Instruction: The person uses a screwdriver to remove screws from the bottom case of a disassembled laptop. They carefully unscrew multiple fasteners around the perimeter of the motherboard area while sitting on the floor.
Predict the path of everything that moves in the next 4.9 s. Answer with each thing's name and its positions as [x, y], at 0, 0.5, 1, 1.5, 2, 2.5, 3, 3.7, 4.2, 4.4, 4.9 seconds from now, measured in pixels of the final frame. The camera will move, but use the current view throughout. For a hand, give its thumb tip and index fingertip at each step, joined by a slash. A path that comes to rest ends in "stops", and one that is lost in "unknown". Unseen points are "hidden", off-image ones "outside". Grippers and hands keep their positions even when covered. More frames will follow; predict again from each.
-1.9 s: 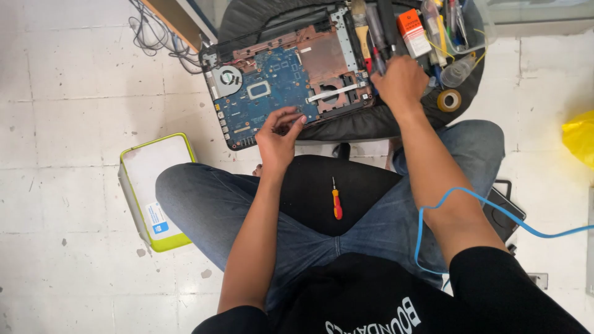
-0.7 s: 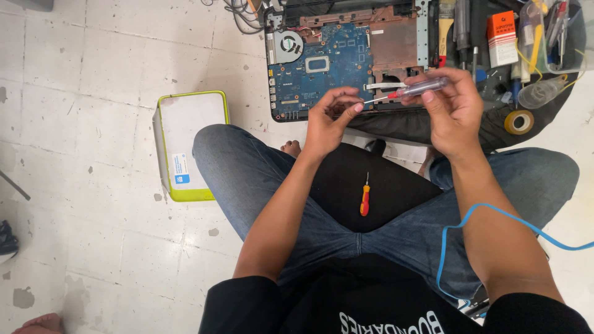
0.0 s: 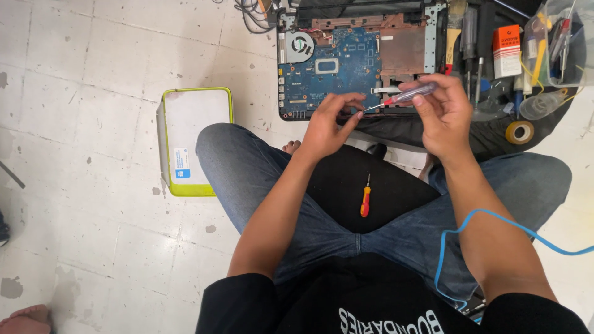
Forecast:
clear purple-handled screwdriver: [407, 95] [405, 85] [402, 54] [395, 55] [391, 58] [371, 46] [379, 47] [377, 47] [374, 52] stops
left hand: [363, 114]/[364, 99] [350, 112]/[371, 88] [360, 98]/[368, 61] [373, 104]/[363, 62] [372, 105]/[360, 64] [370, 99]/[360, 63] [364, 81]/[361, 51] [363, 76]/[369, 57] [365, 76]/[368, 62] [366, 77]/[367, 59] [362, 69]/[367, 50]
right hand: [417, 95]/[424, 79] [408, 86]/[414, 73] [405, 55]/[412, 42] [399, 58]/[404, 44] [390, 61]/[392, 46] [360, 56]/[370, 43] [367, 56]/[381, 41] [373, 52]/[374, 35] [372, 53]/[375, 40] [368, 55]/[385, 50] [370, 53]/[385, 51]

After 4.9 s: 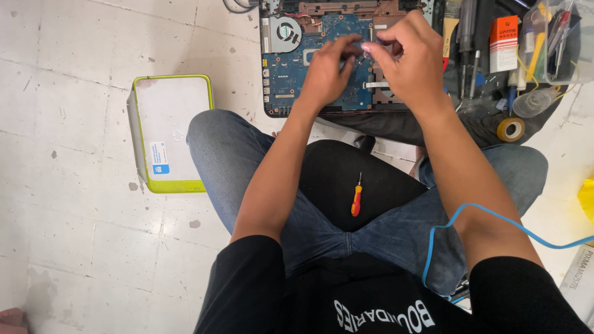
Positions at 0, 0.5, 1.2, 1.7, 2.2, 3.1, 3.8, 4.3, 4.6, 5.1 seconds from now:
clear purple-handled screwdriver: [373, 45] [375, 39] [370, 45] [373, 43] [375, 43] [385, 36] [396, 44] [396, 45] [394, 49] [397, 52]
left hand: [354, 59]/[360, 37] [372, 52]/[374, 33] [381, 60]/[377, 14] [379, 59]/[374, 16] [374, 56]/[373, 20] [360, 63]/[368, 47] [366, 68]/[376, 44] [367, 56]/[374, 34] [370, 51]/[373, 22] [381, 48]/[375, 11]
right hand: [365, 42]/[382, 41] [366, 39]/[374, 23] [371, 40]/[375, 35] [364, 41]/[381, 35] [364, 42]/[385, 40] [378, 34]/[380, 22] [393, 39]/[396, 28] [391, 41]/[394, 30] [392, 48]/[391, 37] [394, 53]/[396, 41]

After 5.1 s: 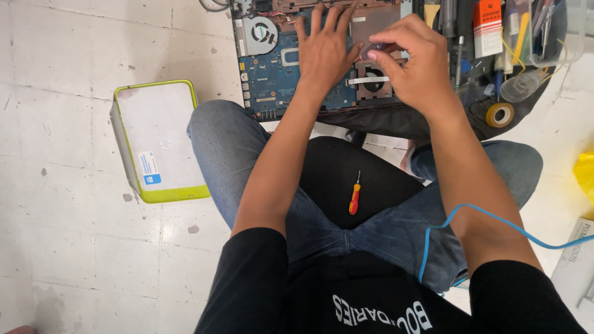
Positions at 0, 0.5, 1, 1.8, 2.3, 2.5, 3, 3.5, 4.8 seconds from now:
clear purple-handled screwdriver: [373, 49] [373, 51] [372, 50] [375, 44] [383, 39] [394, 29] [370, 52] [363, 43] [366, 38]
left hand: [360, 41]/[351, 4] [353, 40]/[352, 7] [356, 41]/[352, 10] [347, 61]/[355, 52] [339, 58]/[354, 48] [347, 51]/[351, 35] [217, 57]/[208, 50] [225, 72]/[221, 67] [224, 70]/[218, 68]
right hand: [371, 51]/[371, 38] [370, 50]/[370, 40] [368, 48]/[376, 39] [372, 43]/[381, 28] [382, 37]/[391, 21] [402, 23]/[408, 7] [356, 53]/[354, 46] [349, 48]/[353, 15] [347, 44]/[354, 17]

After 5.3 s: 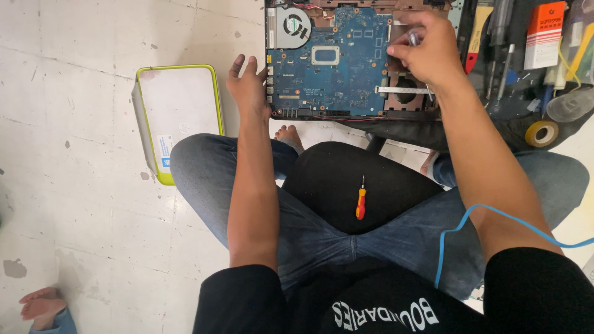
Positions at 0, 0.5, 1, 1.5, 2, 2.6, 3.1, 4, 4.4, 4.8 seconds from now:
clear purple-handled screwdriver: [414, 39] [413, 38] [414, 30] [417, 32] [416, 31] [418, 28] [390, 56] [340, 106] [417, 61] [420, 57]
left hand: [250, 59]/[244, 57] [250, 59]/[244, 56] [251, 60]/[245, 57] [252, 60]/[246, 58] [267, 55]/[262, 49] [253, 75]/[250, 71] [252, 78]/[249, 74] [257, 76]/[254, 73] [257, 76]/[255, 74] [263, 80]/[259, 80]
right hand: [391, 49]/[400, 20] [386, 46]/[392, 22] [398, 30]/[394, 10] [393, 36]/[393, 15] [392, 31]/[392, 15] [394, 30]/[395, 27] [355, 57]/[377, 14] [324, 109]/[324, 88] [393, 59]/[407, 46] [389, 65]/[397, 54]

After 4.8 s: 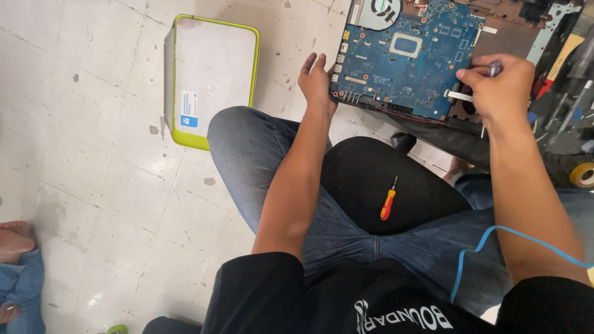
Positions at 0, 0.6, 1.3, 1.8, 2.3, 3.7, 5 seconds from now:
clear purple-handled screwdriver: [494, 71] [491, 70] [470, 76] [430, 111] [422, 109] [490, 73] [490, 74]
opened laptop with blue motherboard: [440, 58] [441, 54] [442, 53] [452, 56] [452, 56] [446, 55] [443, 56]
left hand: [322, 57]/[315, 56] [300, 76]/[299, 75] [313, 94]/[313, 89] [396, 103]/[381, 93] [395, 104]/[382, 93] [336, 85]/[327, 83] [333, 84]/[326, 83]
right hand: [458, 72]/[470, 62] [456, 67]/[469, 59] [427, 84]/[475, 51] [405, 106]/[403, 100] [404, 100]/[404, 98] [467, 65]/[470, 64] [471, 67]/[470, 69]

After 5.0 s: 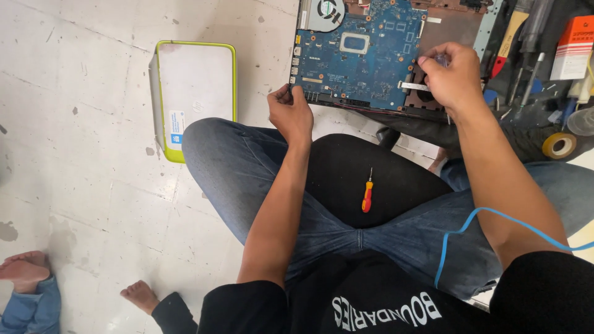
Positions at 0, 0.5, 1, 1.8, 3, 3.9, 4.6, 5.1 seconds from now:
clear purple-handled screwdriver: [442, 62] [439, 64] [447, 43] [447, 47] [445, 29] [440, 32] stops
left hand: [295, 90]/[290, 89] [293, 90]/[287, 88] [295, 91]/[286, 85] [296, 91]/[286, 74] [294, 81]/[285, 75] [374, 19]/outside [362, 15]/outside [374, 19]/outside
right hand: [422, 58]/[423, 60] [420, 62]/[422, 63] [426, 41]/[426, 42] [423, 45]/[425, 46] [429, 25]/[431, 26] [426, 26]/[426, 24] [426, 27]/[427, 26] [421, 26]/[422, 25]

